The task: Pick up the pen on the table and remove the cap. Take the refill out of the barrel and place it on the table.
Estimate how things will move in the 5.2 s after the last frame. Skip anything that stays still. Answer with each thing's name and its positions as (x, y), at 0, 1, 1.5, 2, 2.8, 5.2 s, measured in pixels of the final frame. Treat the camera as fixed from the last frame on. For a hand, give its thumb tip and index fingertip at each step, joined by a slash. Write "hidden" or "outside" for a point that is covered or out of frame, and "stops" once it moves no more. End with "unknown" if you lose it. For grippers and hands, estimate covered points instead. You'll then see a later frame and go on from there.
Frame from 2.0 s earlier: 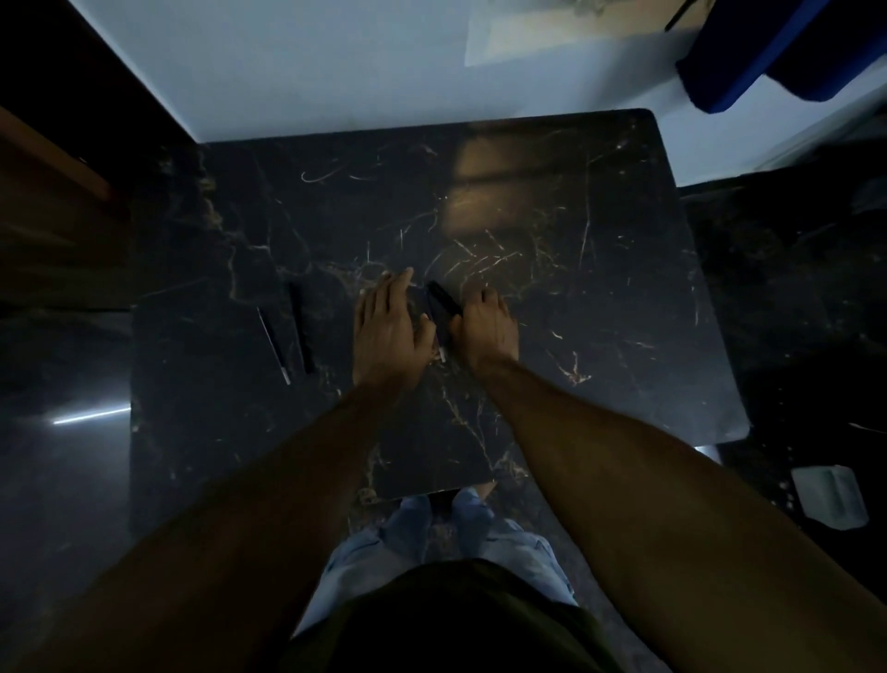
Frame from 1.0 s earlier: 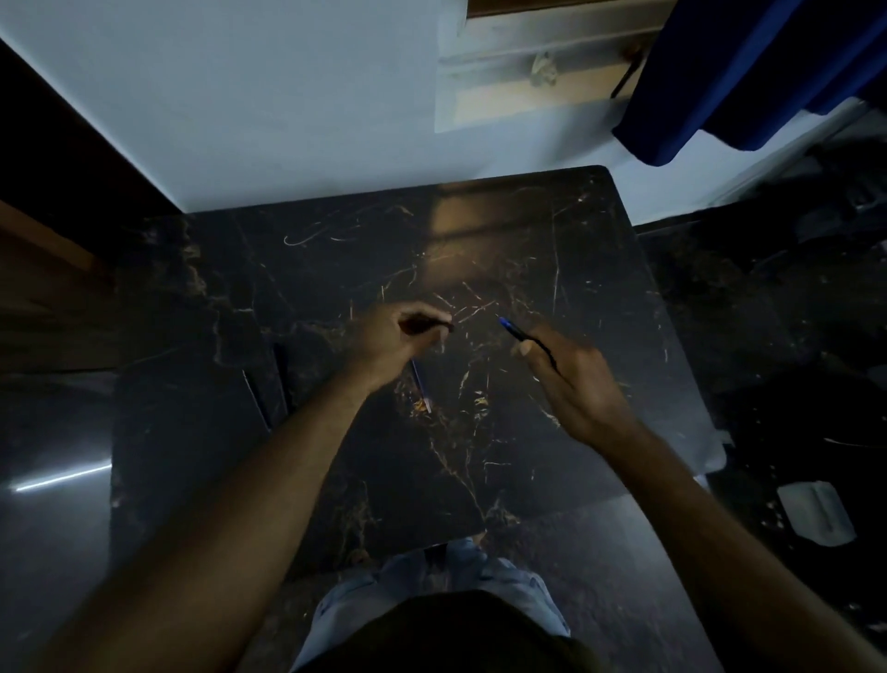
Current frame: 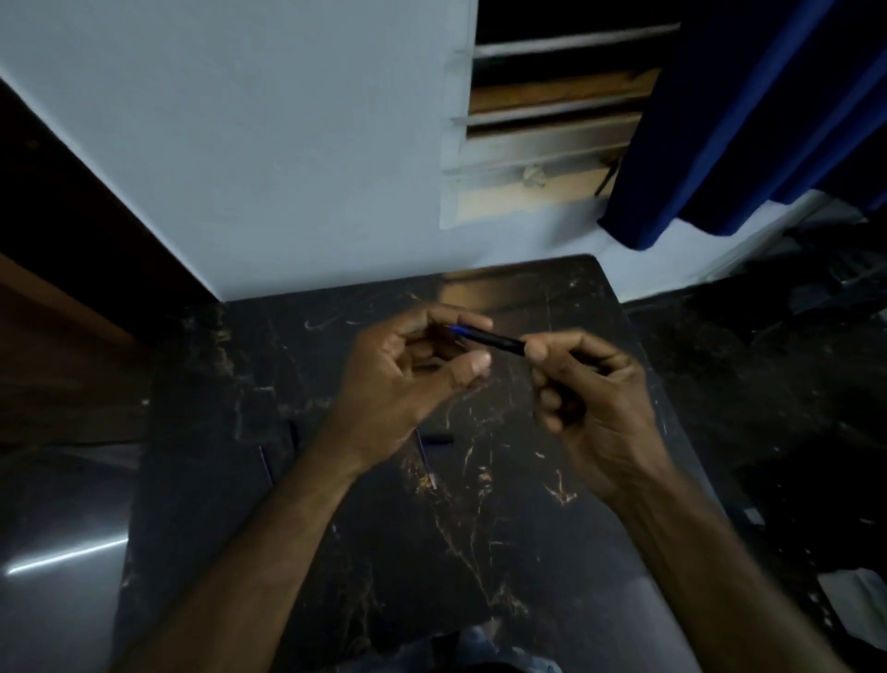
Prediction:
black pen barrel: (554, 355) (596, 84) (597, 145) (544, 145) (553, 163) hidden
blue and black pen tip section: (470, 333) (335, 127) (375, 178) (343, 148) (335, 119) hidden
left hand: (481, 359)/(483, 325) (382, 104)/(399, 187) (390, 167)/(379, 144) (295, 95)/(326, 186) (347, 77)/(383, 171) (464, 394)/(458, 395)
right hand: (531, 358)/(525, 354) (550, 103)/(505, 69) (547, 160)/(506, 136) (502, 156)/(456, 123) (509, 161)/(485, 122) unknown

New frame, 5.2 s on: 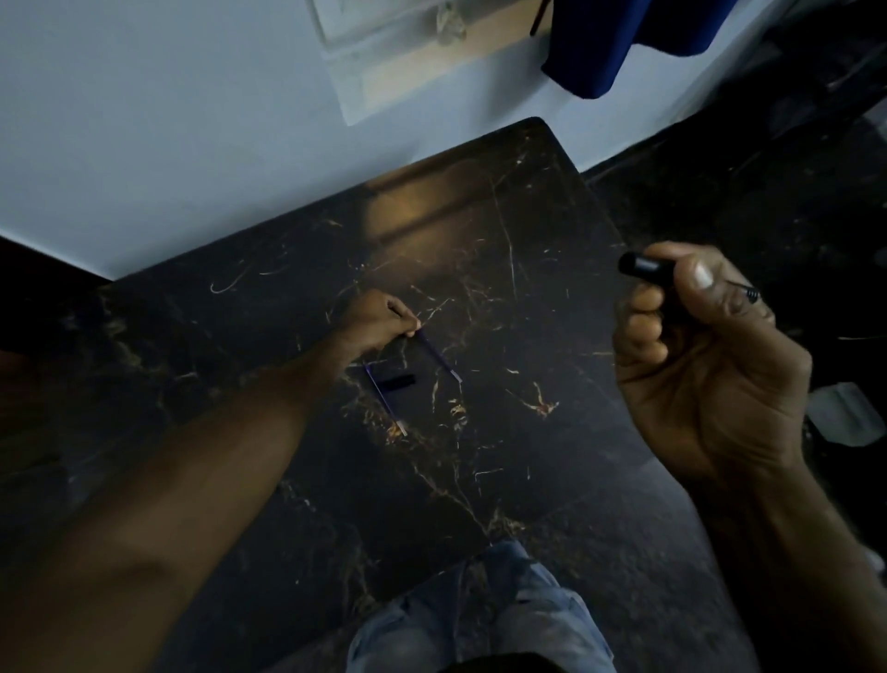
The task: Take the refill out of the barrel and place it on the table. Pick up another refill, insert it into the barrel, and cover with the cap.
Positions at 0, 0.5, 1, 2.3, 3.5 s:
black pen barrel: hidden hidden (657, 289) (655, 322) hidden
blue ink refill: (383, 397) (383, 397) (383, 401) (324, 295) hidden
left hand: (418, 327)/(412, 329) (422, 317)/(412, 317) (374, 367)/(354, 394) (269, 272)/(278, 287) unknown

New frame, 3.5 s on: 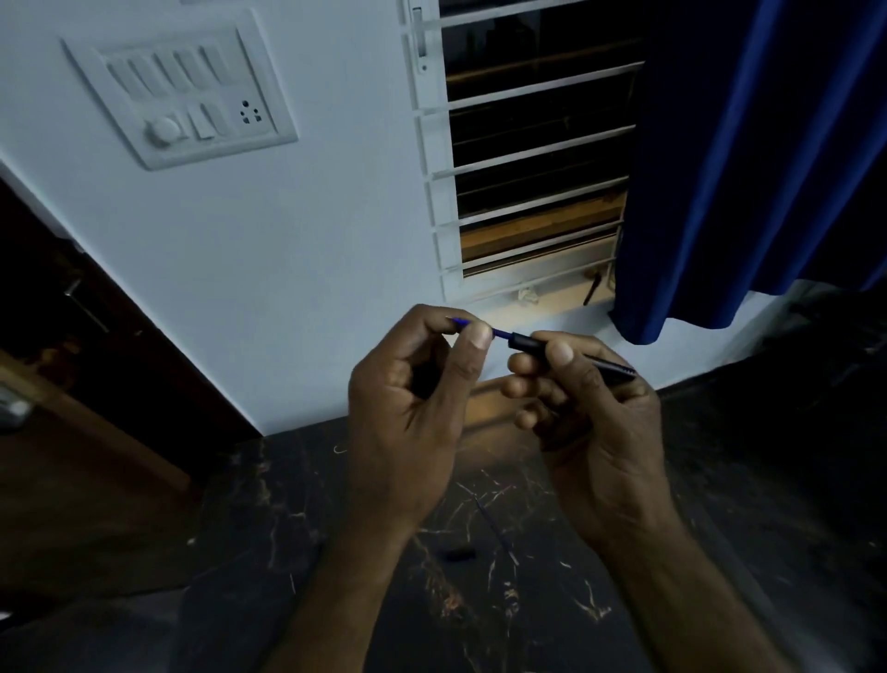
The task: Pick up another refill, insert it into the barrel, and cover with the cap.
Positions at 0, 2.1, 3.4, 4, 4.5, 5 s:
black pen barrel: (574, 358) (581, 353) (506, 354) (470, 365) (474, 384) (509, 375)
blue and black pen tip section: hidden (400, 309) (397, 341) (367, 363) (373, 371) (406, 370)
blue ink refill: (496, 333) (472, 324) hidden hidden hidden hidden
left hand: (468, 327)/(482, 334) (412, 293)/(397, 277) (410, 358)/(396, 315) (377, 370)/(370, 339) (381, 380)/(375, 345) (411, 379)/(406, 344)
right hand: (555, 352)/(529, 341) (544, 332)/(534, 341) (480, 358)/(464, 342) (468, 376)/(468, 350) (469, 385)/(465, 360) (514, 379)/(509, 368)

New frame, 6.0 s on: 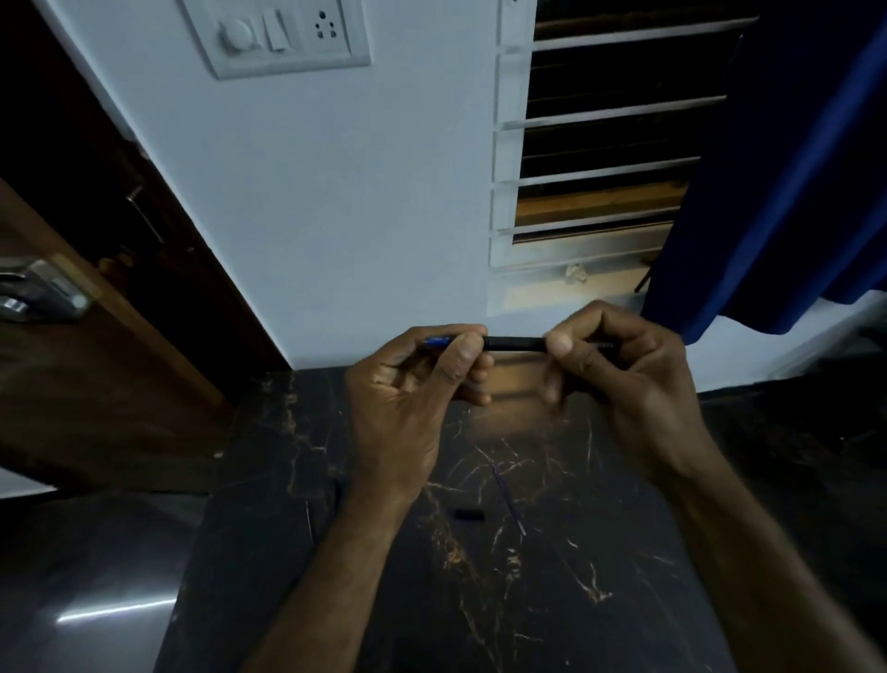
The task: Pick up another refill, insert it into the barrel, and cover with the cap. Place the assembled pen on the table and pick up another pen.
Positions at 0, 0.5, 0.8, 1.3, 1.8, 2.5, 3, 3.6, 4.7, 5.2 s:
black pen barrel: (549, 344) (496, 325) (492, 351) (571, 445) (608, 493) (638, 487) (697, 336) (612, 357) (488, 512) (488, 518)
black pen cap: (468, 515) (468, 515) (468, 515) (468, 515) (468, 515) (492, 478) (485, 363) (502, 369) (473, 487) (474, 488)
blue and black pen tip section: (449, 341) (390, 316) (394, 336) (513, 425) (543, 473) (567, 467) (560, 341) hidden hidden hidden
black pen barrel: (338, 527) (338, 527) (338, 527) (338, 527) (338, 527) (338, 527) (338, 527) (338, 527) (338, 527) (357, 526)
black pen cap: (337, 492) (337, 492) (337, 492) (337, 492) (337, 492) (337, 492) (337, 492) (337, 492) (337, 492) (351, 481)
left hand: (465, 338)/(475, 325) (405, 316)/(416, 301) (405, 331)/(420, 324) (457, 442)/(459, 425) (461, 510)/(464, 497) (497, 481)/(493, 475) (490, 360)/(502, 338) (513, 370)/(520, 350) (315, 502)/(312, 508) (356, 485)/(348, 496)
right hand: (553, 339)/(547, 352) (478, 316)/(478, 324) (479, 337)/(479, 370) (559, 440)/(558, 444) (599, 488)/(590, 487) (628, 490)/(620, 480) (697, 321)/(671, 311) (589, 360)/(584, 351) (497, 530)/(505, 527) (394, 524)/(398, 514)

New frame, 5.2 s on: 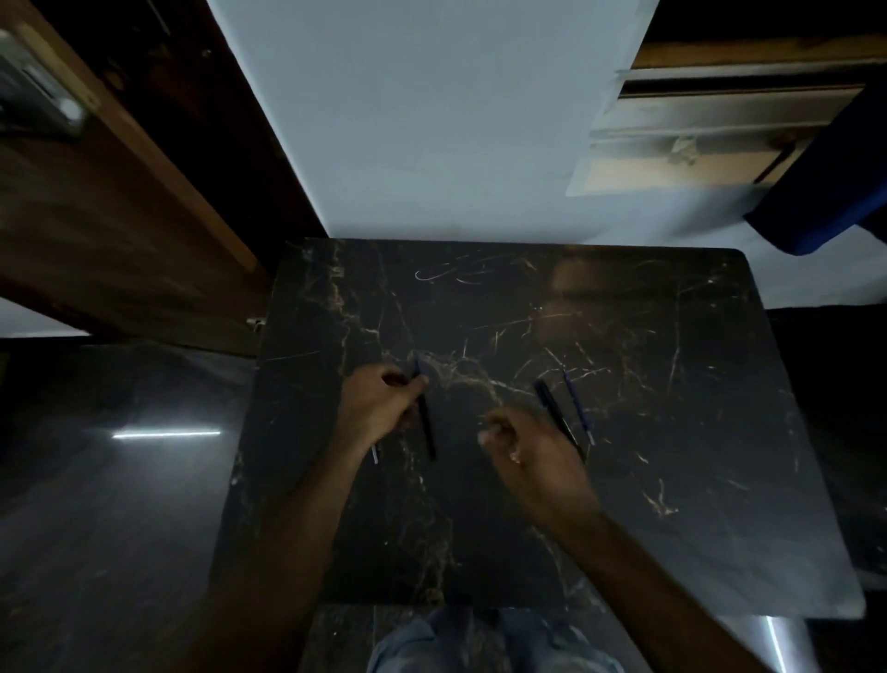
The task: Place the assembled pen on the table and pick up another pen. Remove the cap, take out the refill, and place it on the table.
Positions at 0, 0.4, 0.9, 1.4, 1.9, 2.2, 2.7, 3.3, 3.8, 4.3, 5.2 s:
black pen barrel: (425, 422) (432, 434) (467, 417) (498, 440) (478, 387) (492, 358) (542, 327) (513, 280) (486, 318) (501, 336) (491, 395)
black pen cap: (417, 373) (398, 428) (390, 398) (406, 408) (406, 403) stops
blue and black pen tip section: hidden hidden (455, 412) (470, 428) (432, 367) (432, 342) (459, 336) (416, 282) (403, 304) (403, 298) (362, 395)
blue ink refill: hidden hidden hidden hidden hidden hidden hidden hidden hidden (382, 304) (402, 362)
left hand: (424, 379)/(415, 389) (420, 427)/(415, 428) (387, 405)/(385, 395) (397, 411)/(394, 398) (421, 365)/(426, 343) (433, 354)/(427, 331) (449, 306)/(442, 375) (411, 272)/(412, 271) (391, 272)/(391, 324) (385, 262)/(377, 307) (375, 389)/(372, 400)
right hand: (483, 432)/(484, 420) (425, 435)/(420, 450) (446, 417)/(452, 432) (474, 445)/(472, 425) (468, 385)/(459, 375) (480, 350)/(476, 357) (518, 325)/(507, 319) (487, 279)/(475, 244) (456, 315)/(451, 277) (474, 333)/(471, 311) (457, 385)/(459, 392)

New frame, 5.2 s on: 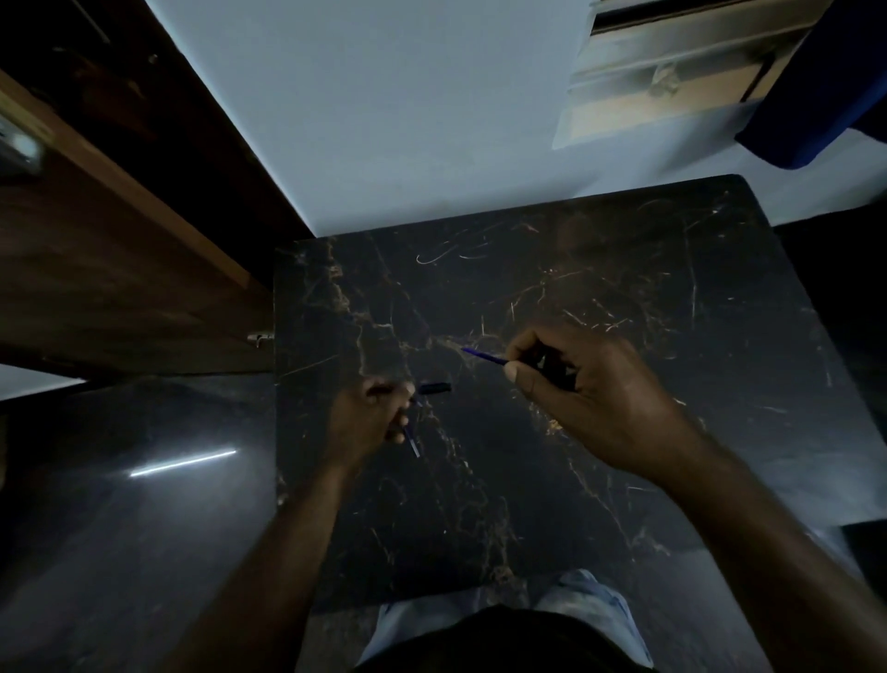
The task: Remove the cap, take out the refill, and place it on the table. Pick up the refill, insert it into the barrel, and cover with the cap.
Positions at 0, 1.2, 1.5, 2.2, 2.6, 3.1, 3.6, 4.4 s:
black pen barrel: (547, 369) (527, 360) (535, 366) (569, 368) (571, 369) (583, 373) (559, 409) (655, 305)
blue and black pen tip section: (391, 391) (420, 395) stops
blue ink refill: (485, 357) (456, 331) (461, 322) (451, 434) (462, 435) stops
blue ink refill: (409, 436) (409, 436) (409, 436) (409, 436) (409, 436) (409, 436) (404, 425) (458, 273)
left hand: (406, 384)/(405, 395) (457, 305)/(466, 296) (442, 314)/(443, 290) (442, 398)/(437, 399) (454, 406)/(441, 400) (449, 400)/(442, 405) (395, 396)/(388, 408) (377, 263)/(392, 278)
right hand: (511, 366)/(516, 373) (480, 349)/(478, 352) (490, 354)/(487, 352) (525, 360)/(522, 359) (529, 361)/(523, 360) (541, 363)/(535, 363) (522, 400)/(525, 393) (641, 309)/(624, 301)

